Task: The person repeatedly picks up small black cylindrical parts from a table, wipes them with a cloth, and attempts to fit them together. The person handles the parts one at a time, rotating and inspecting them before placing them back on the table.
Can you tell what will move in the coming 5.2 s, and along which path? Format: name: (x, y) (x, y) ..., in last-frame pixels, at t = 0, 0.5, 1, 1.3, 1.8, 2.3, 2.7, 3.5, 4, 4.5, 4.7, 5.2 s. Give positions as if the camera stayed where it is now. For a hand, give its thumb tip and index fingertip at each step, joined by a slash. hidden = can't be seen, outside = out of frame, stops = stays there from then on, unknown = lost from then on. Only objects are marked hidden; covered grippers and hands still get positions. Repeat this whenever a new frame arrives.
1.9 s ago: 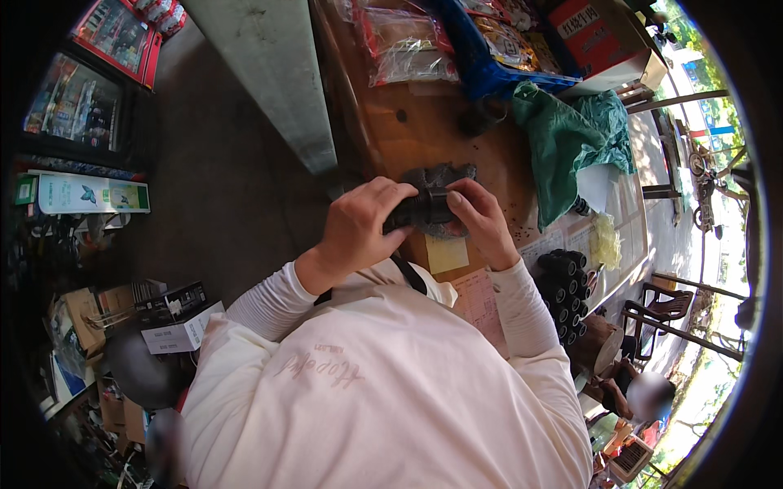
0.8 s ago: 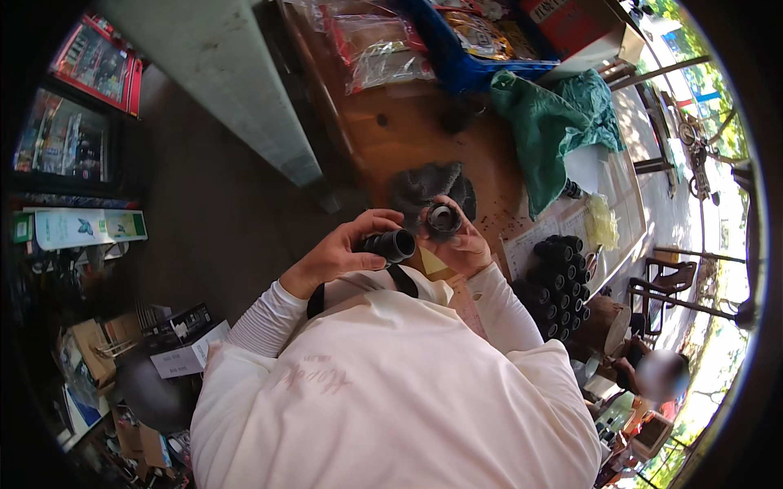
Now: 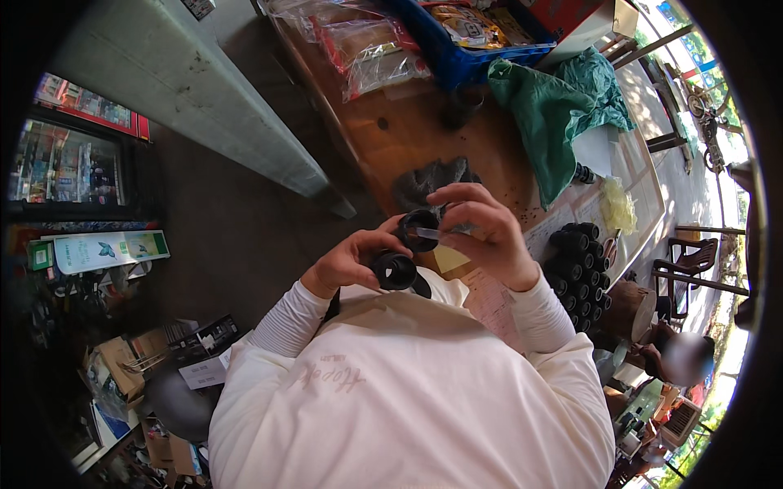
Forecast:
black threaded coupling body: (394, 270) (396, 266) (390, 265) (398, 267) (396, 262) (399, 256) (390, 243) (395, 242) (405, 244) stops
black coupling end cap: (420, 231) (417, 222) (412, 221) (419, 225) (417, 220) (414, 216) (407, 202) (448, 225) (443, 233) (438, 235) (438, 234) (446, 231)
white sealing ring: (427, 233) (405, 270) (400, 265) (408, 267) (408, 263) (412, 252) (400, 235) (408, 238) (424, 241) hidden hidden hidden
left hand: (374, 289)/(406, 255) (379, 289)/(408, 248) (382, 287)/(409, 247) (386, 289)/(416, 250) (386, 286)/(413, 245) (388, 277)/(414, 238) (385, 266)/(407, 225) (381, 263)/(407, 221) (401, 267)/(414, 224) (402, 260)/(412, 221) (404, 262)/(415, 222) (410, 261)/(420, 210)
right hand: (446, 239)/(446, 226) (427, 283)/(422, 274) (429, 283)/(417, 270) (428, 278)/(423, 269) (432, 280)/(423, 269) (437, 273)/(414, 254) (431, 267)/(402, 242) (442, 246)/(438, 200) (460, 246)/(442, 206) (450, 255)/(428, 211) (445, 252)/(439, 204) (463, 243)/(455, 210)

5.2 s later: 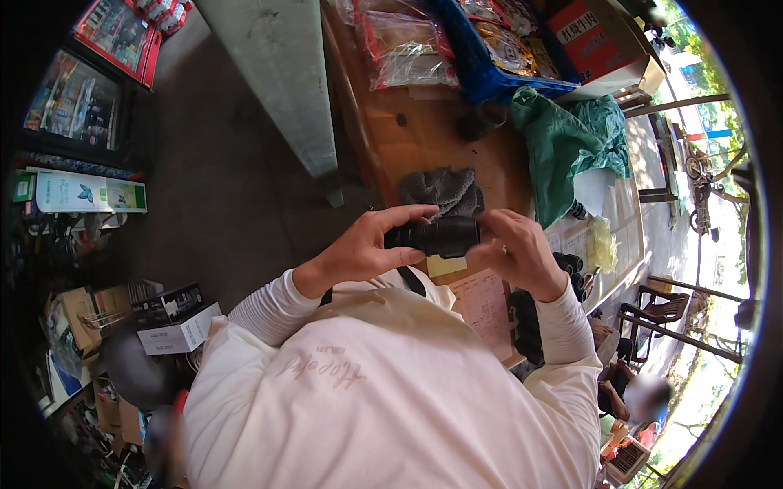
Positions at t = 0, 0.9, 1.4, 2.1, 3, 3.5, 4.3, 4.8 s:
black threaded coupling body: (418, 236) (414, 237) (414, 241) (410, 233) (425, 225) (413, 229) (389, 244) (380, 253)
black coupling end cap: (458, 236) (451, 237) (450, 243) (444, 232) (395, 223) (388, 232) (363, 251) (354, 264)
black coupling end cap: (393, 238) (392, 237) (394, 240) (389, 234) (456, 231) (440, 228) (419, 238) (411, 243)
left hand: (418, 259)/(436, 210) (418, 259)/(432, 201) (420, 262)/(433, 202) (417, 252)/(427, 204) (411, 252)/(418, 196) (410, 244)/(412, 210) (388, 262)/(388, 229) (379, 270)/(380, 237)
right hand: (471, 250)/(469, 217) (467, 245)/(471, 222) (463, 243)/(467, 225) (458, 247)/(462, 215) (466, 226)/(455, 213) (448, 227)/(450, 200) (435, 234)/(432, 198) (426, 237)/(416, 207)

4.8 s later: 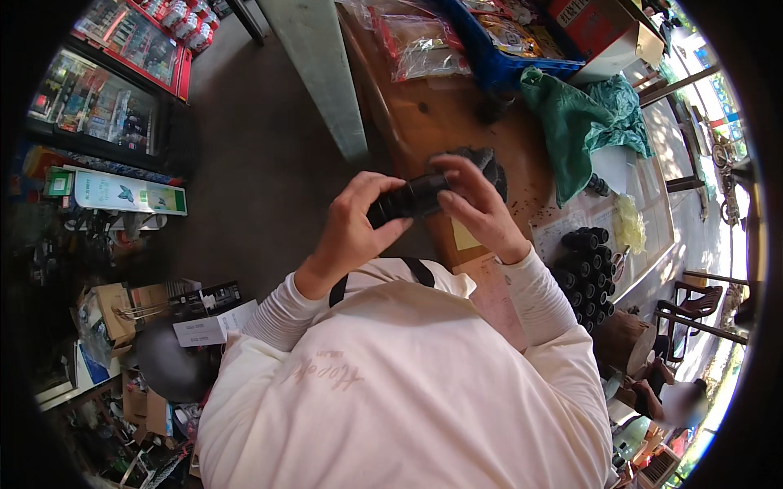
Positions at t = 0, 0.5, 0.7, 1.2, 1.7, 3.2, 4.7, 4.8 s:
black threaded coupling body: (403, 202) (422, 198) (432, 208) (476, 218) (464, 238) (452, 284) (453, 258) (456, 255)
black coupling end cap: (379, 211) (398, 207) (408, 216) (452, 220) (433, 248) hidden hidden hidden
black coupling end cap: (429, 193) (449, 189) (457, 201) (497, 217) (497, 226) (485, 250) (480, 220) (481, 215)
left hand: (402, 218)/(402, 186) (419, 215)/(419, 182) (428, 223)/(429, 190) (469, 229)/(482, 196) (467, 219)/(475, 238) (443, 311)/(472, 283) (443, 293)/(471, 257) (447, 288)/(476, 251)
right hand: (441, 183)/(433, 164) (452, 185)/(444, 168) (461, 193)/(451, 183) (511, 197)/(489, 208) (499, 246)/(496, 215) (500, 252)/(496, 235) (511, 221)/(514, 205) (501, 223)/(503, 192)

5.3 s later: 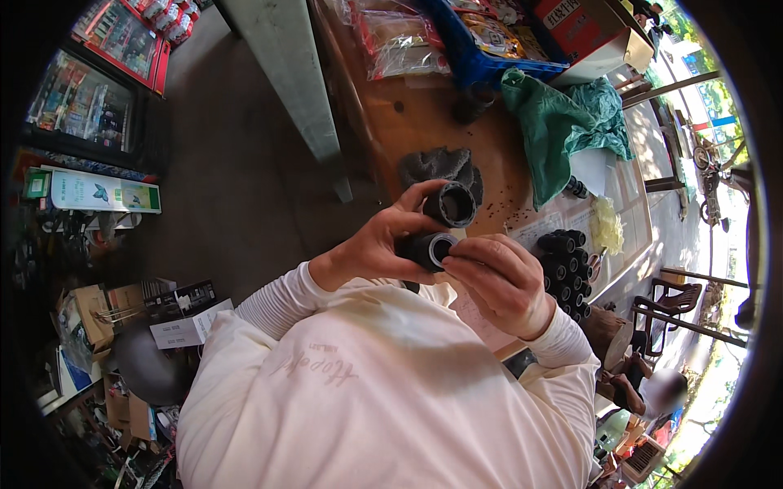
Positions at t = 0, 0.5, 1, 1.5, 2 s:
black threaded coupling body: (426, 249) (423, 250) (416, 251) (426, 269) (409, 236)
black coupling end cap: (450, 204) (449, 204) (448, 203) (458, 224) (469, 234)
white sealing ring: (442, 251) (439, 252) (436, 262) (433, 272) (416, 235)
left hand: (426, 284)/(453, 239) (431, 285)/(452, 243) (428, 283)/(451, 240) (417, 302)/(448, 263) (414, 266)/(429, 225)
right hand: (463, 279)/(450, 259) (455, 278)/(449, 259) (422, 301)/(425, 243) (453, 258)/(462, 182) (457, 259)/(466, 208)

